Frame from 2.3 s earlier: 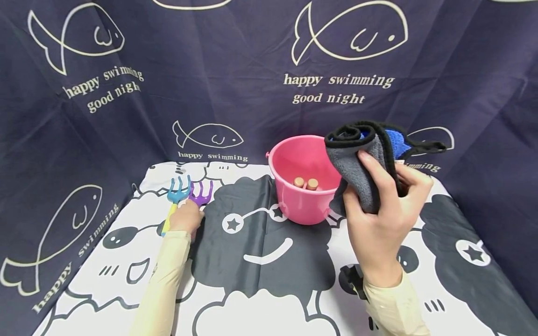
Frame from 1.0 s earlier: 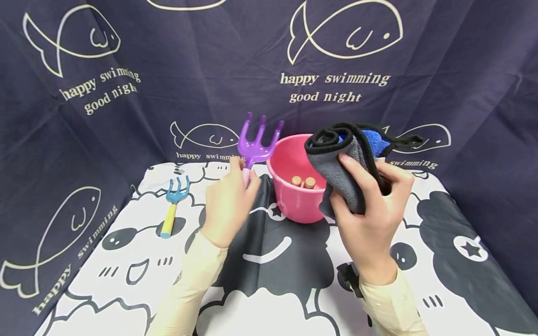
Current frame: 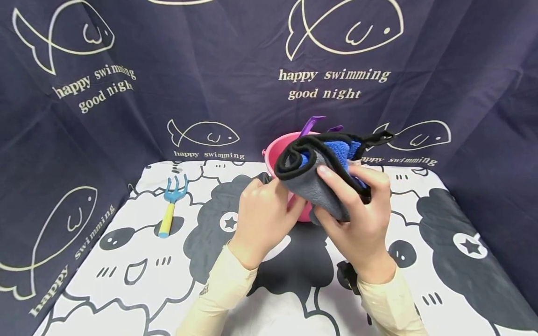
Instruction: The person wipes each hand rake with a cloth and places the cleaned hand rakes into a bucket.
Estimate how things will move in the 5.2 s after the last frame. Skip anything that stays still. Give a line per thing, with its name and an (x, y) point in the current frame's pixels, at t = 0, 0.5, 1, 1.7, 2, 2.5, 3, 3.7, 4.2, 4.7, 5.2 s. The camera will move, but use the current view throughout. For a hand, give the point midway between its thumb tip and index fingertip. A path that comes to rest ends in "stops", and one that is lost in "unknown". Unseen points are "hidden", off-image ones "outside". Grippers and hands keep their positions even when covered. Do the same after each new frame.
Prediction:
gray and blue cloth with black trim: (321, 169) (319, 171) (327, 168) (347, 162) (351, 160) (353, 160) (355, 160) (353, 164) (354, 163) (364, 162) (324, 178)
purple hand rake: (301, 140) (313, 133) (324, 133) (313, 191) (316, 191) (318, 190) (318, 191) (318, 191) (318, 190) (312, 187) (313, 142)
left hand: (301, 189) (302, 195) (306, 195) (313, 194) (319, 195) (321, 192) (319, 195) (320, 193) (317, 193) (306, 198) (304, 200)
right hand: (328, 185) (319, 187) (330, 181) (347, 169) (353, 165) (367, 158) (372, 154) (373, 154) (377, 153) (386, 155) (341, 174)

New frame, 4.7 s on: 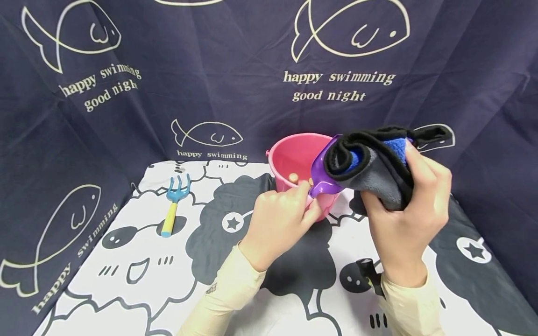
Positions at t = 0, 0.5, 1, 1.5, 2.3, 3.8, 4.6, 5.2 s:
gray and blue cloth with black trim: (371, 164) (330, 179) (323, 180) (325, 178) (333, 175) (350, 170) (353, 170) (354, 171)
purple hand rake: (317, 189) (318, 143) (327, 140) (333, 139) (340, 138) (321, 195) (324, 195) (325, 198)
left hand: (311, 200) (308, 202) (310, 203) (309, 203) (313, 197) (323, 196) (326, 196) (325, 202)
right hand: (394, 158) (348, 176) (343, 174) (343, 172) (349, 166) (366, 162) (371, 162) (375, 160)

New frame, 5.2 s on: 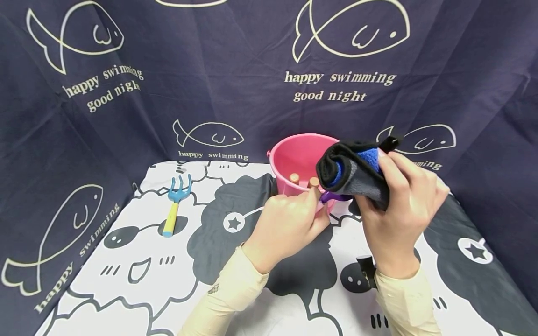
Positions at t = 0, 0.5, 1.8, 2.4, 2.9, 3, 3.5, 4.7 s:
gray and blue cloth with black trim: (355, 170) (367, 167) (366, 165) (365, 165) (365, 165) (365, 165) (351, 169) (339, 172)
purple hand rake: (326, 197) (328, 195) (306, 162) hidden hidden hidden hidden (288, 169)
left hand: (326, 201) (325, 197) (300, 155) (307, 167) (310, 164) (309, 164) (291, 150) (178, 210)
right hand: (376, 158) (392, 157) (390, 157) (389, 158) (388, 159) (387, 159) (373, 162) (358, 166)

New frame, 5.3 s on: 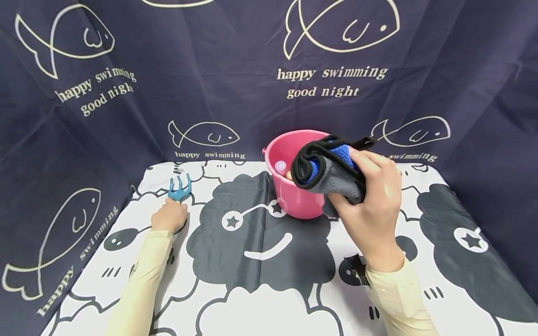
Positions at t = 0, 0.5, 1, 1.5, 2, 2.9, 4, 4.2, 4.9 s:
gray and blue cloth with black trim: (330, 169) (326, 172) (324, 173) (319, 177) (307, 186) (303, 179) (309, 177) (313, 176) (327, 168)
blue hand rake with yellow handle: (176, 200) (176, 190) (199, 166) (243, 164) (300, 152) (305, 145) (313, 147) (316, 147) (301, 189)
left hand: (178, 206) (175, 194) (198, 174) (242, 175) (288, 190) (294, 197) (293, 194) (295, 193) (299, 188)
right hand: (345, 163) (340, 166) (336, 169) (334, 172) (325, 178) (319, 176) (324, 173) (327, 171) (345, 164)

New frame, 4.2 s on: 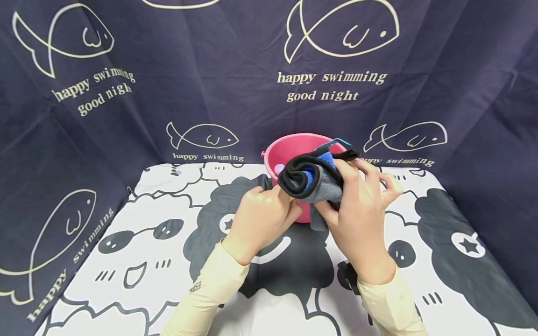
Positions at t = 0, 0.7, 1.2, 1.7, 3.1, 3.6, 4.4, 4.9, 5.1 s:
gray and blue cloth with black trim: (314, 179) (328, 171) (331, 170) (337, 169) (340, 167) (353, 163) (316, 188) (304, 190) (305, 190)
blue hand rake with yellow handle: (320, 149) (304, 192) (305, 193) (307, 193) (305, 191) (300, 179) (312, 154) (321, 155) (322, 155)
left hand: (295, 196) (299, 191) (299, 194) (302, 194) (304, 196) (298, 191) (291, 183) (292, 201) (292, 202)
right hand: (328, 175) (347, 167) (345, 167) (354, 165) (359, 162) (373, 160) (334, 182) (321, 184) (322, 183)

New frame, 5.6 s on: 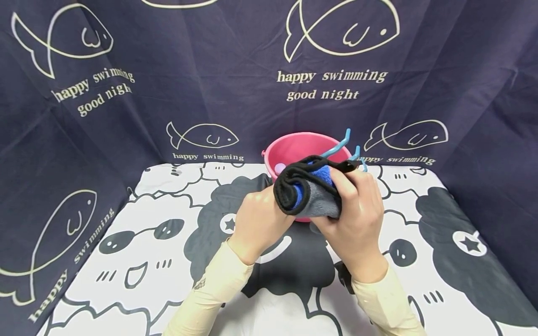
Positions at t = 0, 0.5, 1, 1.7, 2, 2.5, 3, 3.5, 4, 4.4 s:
gray and blue cloth with black trim: (309, 189) (325, 183) (331, 180) (357, 170) (365, 167) (374, 162) (388, 156) (386, 157) (387, 160) (361, 171)
blue hand rake with yellow handle: (326, 154) (293, 197) (297, 193) (305, 189) (305, 190) (303, 190) (304, 191) (300, 187) (298, 180) (300, 178)
left hand: (297, 196) (301, 195) (299, 189) (299, 187) (298, 188) (298, 186) (296, 189) (296, 186) stops
right hand: (328, 181) (339, 177) (345, 176) (369, 164) (379, 160) (388, 156) (400, 148) (401, 149) (403, 152) (376, 165)

